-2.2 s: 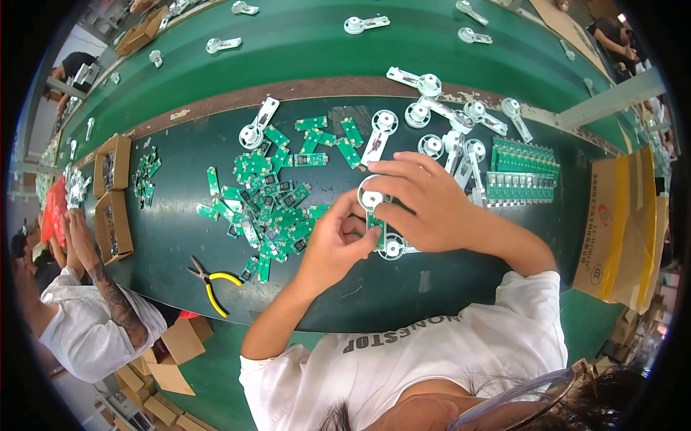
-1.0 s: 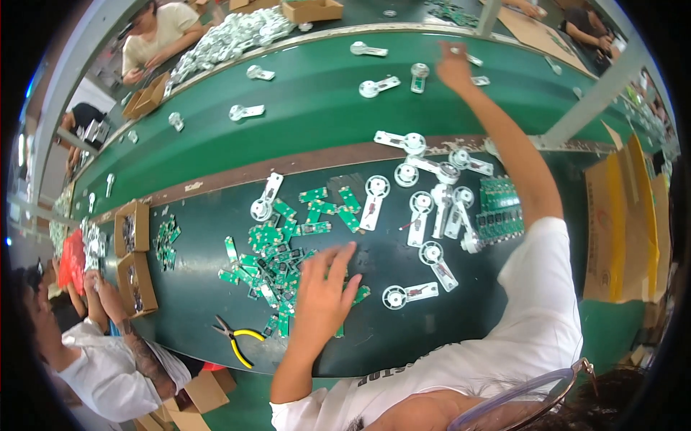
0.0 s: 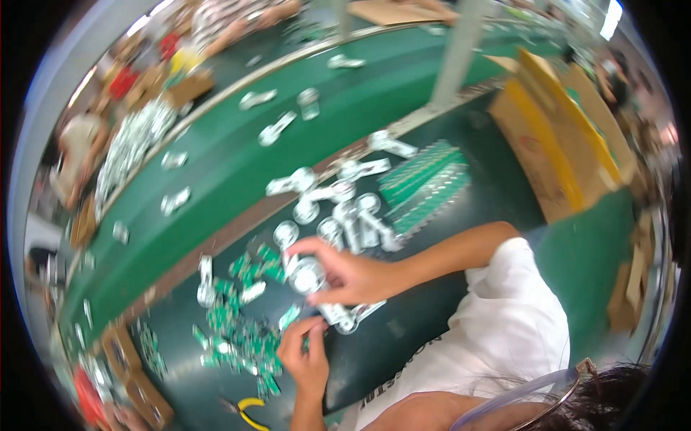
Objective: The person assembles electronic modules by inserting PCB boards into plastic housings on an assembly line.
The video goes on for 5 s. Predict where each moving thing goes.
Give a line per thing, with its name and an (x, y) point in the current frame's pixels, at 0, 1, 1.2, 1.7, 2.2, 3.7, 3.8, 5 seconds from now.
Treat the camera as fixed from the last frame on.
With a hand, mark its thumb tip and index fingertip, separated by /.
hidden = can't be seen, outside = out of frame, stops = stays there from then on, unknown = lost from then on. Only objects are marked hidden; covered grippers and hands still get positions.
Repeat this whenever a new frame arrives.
white plastic housing: (313, 286) (300, 290) (299, 293) (303, 283) (295, 297) (309, 282) (309, 282) (316, 281)
small green circuit board: hidden hidden hidden hidden hidden (310, 312) (310, 329) (311, 313)
left hand: (316, 324)/(314, 320) (314, 320)/(304, 312) (309, 316)/(301, 312) (308, 315)/(299, 313) (303, 320)/(297, 318) (322, 322)/(316, 317) (319, 323)/(314, 319) (320, 316)/(303, 305)
right hand: (314, 301)/(293, 262) (303, 300)/(287, 269) (301, 305)/(284, 276) (310, 311)/(278, 301) (306, 321)/(286, 317) (313, 305)/(312, 306) (313, 306)/(313, 306) (319, 312)/(311, 308)

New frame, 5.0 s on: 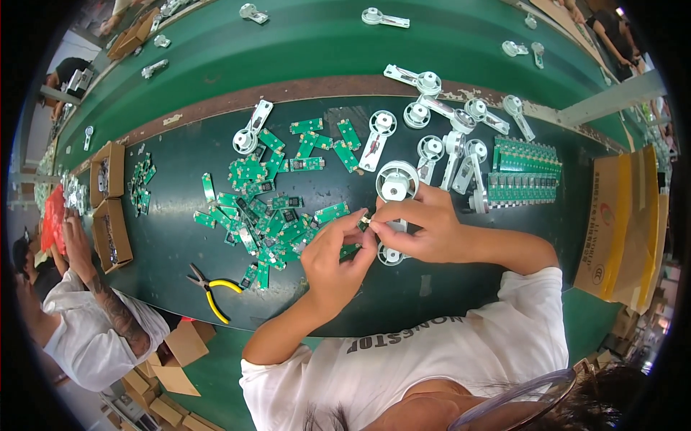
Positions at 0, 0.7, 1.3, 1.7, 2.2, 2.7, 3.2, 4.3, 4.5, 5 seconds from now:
white plastic housing: (396, 194) (394, 191) (388, 188) (375, 184) (388, 176) (371, 219) (388, 230) (386, 219) (386, 222) (393, 219)
small green circuit board: (363, 224) (361, 223) (362, 224) (353, 226) (356, 220) (368, 261) (385, 268) (389, 249) (385, 249) (396, 243)
left hand: (368, 232)/(362, 211) (368, 229)/(360, 215) (368, 228)/(363, 216) (356, 225)/(351, 217) (350, 222)/(347, 222) (374, 254)/(362, 258) (391, 250)/(377, 260) (394, 235)/(388, 242) (389, 234)/(387, 236) (390, 241)/(387, 244)
right hand: (377, 228)/(376, 220) (377, 226)/(377, 219) (375, 227)/(374, 219) (365, 224)/(364, 217) (366, 220)/(361, 209) (453, 86)/(457, 48) (519, 69)/(525, 67) (408, 217)/(401, 216) (412, 224)/(399, 220) (414, 235)/(397, 225)

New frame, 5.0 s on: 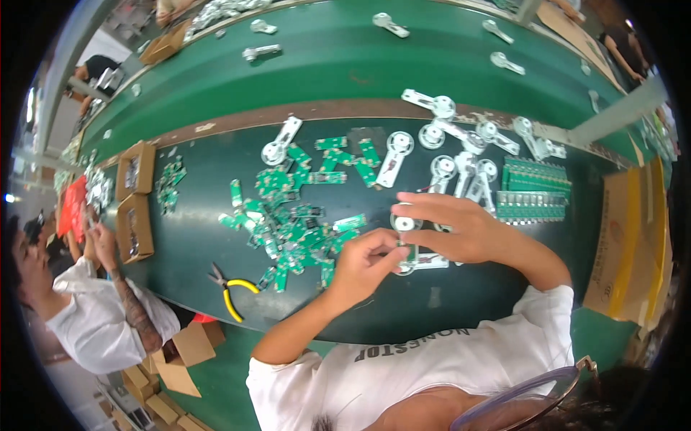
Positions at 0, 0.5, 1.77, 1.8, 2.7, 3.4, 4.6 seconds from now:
white plastic housing: (406, 232) (406, 233) (464, 51) (468, 50) (449, 47) stops
white plastic housing: (390, 25) (390, 25) (390, 25) (390, 25) (475, 61) (414, 203) (408, 207)
small green circuit board: (408, 254) (407, 257) (467, 62) (470, 60) (456, 54) stops
small green circuit board: hidden hidden hidden hidden hidden (382, 255) (371, 235)
left hand: (403, 255)/(401, 257) (405, 254)/(400, 249) (390, 245)/(394, 238) (388, 244)/(394, 237) (358, 246)/(359, 232) (401, 256)/(391, 242) (371, 239)/(371, 231)
right hand: (425, 249)/(410, 238) (421, 242)/(415, 241) (428, 63)/(424, 45) (426, 62)/(422, 41) (468, 68)/(461, 46) (410, 213)/(411, 170) (399, 239)/(396, 236)

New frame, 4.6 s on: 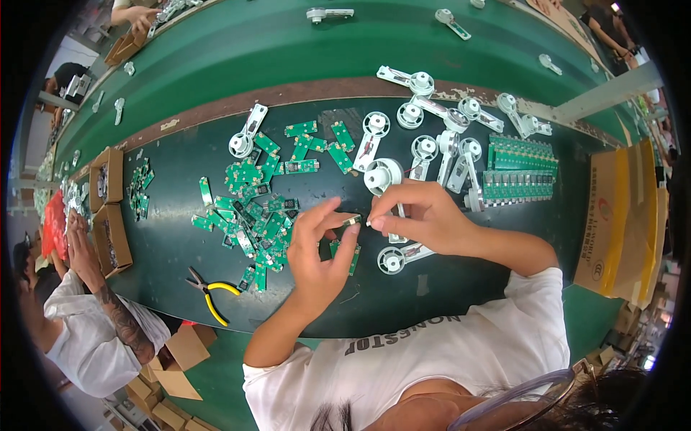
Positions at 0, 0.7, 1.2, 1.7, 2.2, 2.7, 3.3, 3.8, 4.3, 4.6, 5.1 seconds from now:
white plastic housing: (387, 191) (398, 187) (389, 203) (391, 197) (392, 196) (386, 194) (386, 196) (378, 192) (366, 203) (382, 206) (389, 224)
small green circuit board: (348, 223) (352, 210) (355, 230) (359, 229) (360, 224) (365, 226) (364, 228) (359, 229) (371, 260) (369, 251) (375, 244)
left hand: (349, 227)/(348, 219) (354, 232)/(342, 225) (362, 232)/(354, 223) (364, 229)/(358, 217) (363, 226)/(356, 220) (367, 228)/(359, 223) (367, 229)/(362, 226) (368, 228)/(361, 224) (366, 238)/(360, 251) (367, 237)/(363, 246) (360, 232)/(363, 234)
right hand: (380, 226)/(375, 223) (382, 214)/(383, 215) (372, 236)/(371, 231) (375, 231)/(377, 228) (375, 228)/(376, 224) (377, 228)/(383, 226) (376, 230)/(381, 228) (374, 225)/(375, 223) (375, 219)/(340, 209) (383, 226)/(378, 217) (386, 230)/(384, 224)

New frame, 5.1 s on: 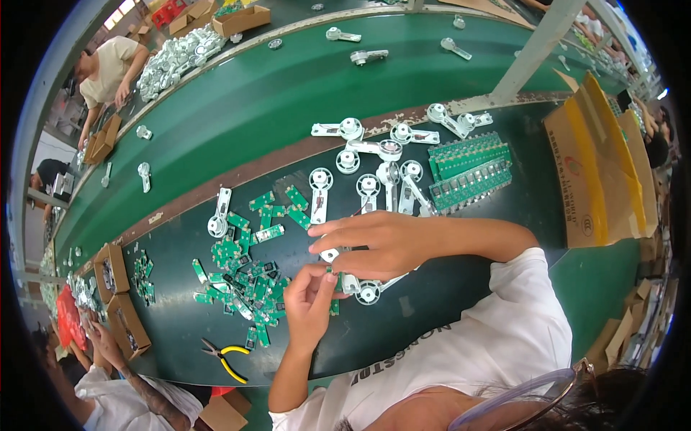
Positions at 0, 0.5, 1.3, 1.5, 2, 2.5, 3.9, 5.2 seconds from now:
white plastic housing: (337, 264) (320, 260) (326, 264) (325, 263) (302, 266) (302, 84) (335, 71) (335, 71)
white plastic housing: (368, 56) (368, 56) (368, 56) (368, 56) (368, 56) (368, 56) (318, 245) (329, 237)
small green circuit board: (335, 282) (322, 279) (335, 284) (333, 283) (313, 148) (306, 95) (341, 76) (341, 76)
small green circuit board: hidden hidden hidden hidden hidden hidden (324, 292) (323, 274)
left hand: (331, 275)/(334, 276) (337, 273)/(342, 271) (351, 274)/(345, 264) (350, 270)/(339, 256) (344, 277)/(310, 255) (346, 280)/(336, 250) (336, 274)/(327, 269) (326, 274)/(319, 268)
right hand: (347, 268)/(343, 263) (354, 262)/(356, 267) (353, 264)/(357, 264) (352, 260)/(353, 257) (342, 280)/(314, 244) (301, 91)/(298, 74) (338, 252)/(323, 221) (340, 264)/(339, 262)

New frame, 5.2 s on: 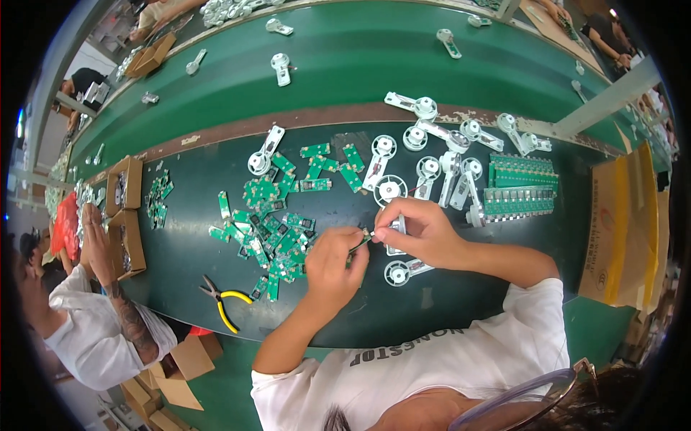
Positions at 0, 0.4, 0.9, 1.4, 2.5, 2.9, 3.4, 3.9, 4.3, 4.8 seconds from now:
white plastic housing: (392, 205) (389, 205) (391, 207) (391, 206) (384, 205) (382, 206) (381, 206) (379, 205) (385, 199) (372, 212)
small green circuit board: (360, 242) (367, 238) (368, 236) (369, 234) (368, 235) (369, 237) (368, 236) (367, 241) (369, 244) (386, 257)
left hand: (361, 243)/(359, 234) (366, 243)/(361, 228) (372, 242)/(365, 221) (372, 241)/(364, 230) (373, 239)/(364, 237) (373, 242)/(366, 239) (372, 241)/(366, 233) (369, 241)/(366, 246) (368, 239)/(364, 244) (383, 250)/(378, 252)
right hand: (381, 236)/(380, 234) (380, 235)/(383, 232) (381, 241)/(380, 235) (382, 241)/(384, 234) (380, 239)/(381, 234) (380, 240)/(381, 237) (378, 238)/(381, 236) (384, 225)/(365, 216) (384, 229)/(369, 218) (390, 225)/(369, 227)

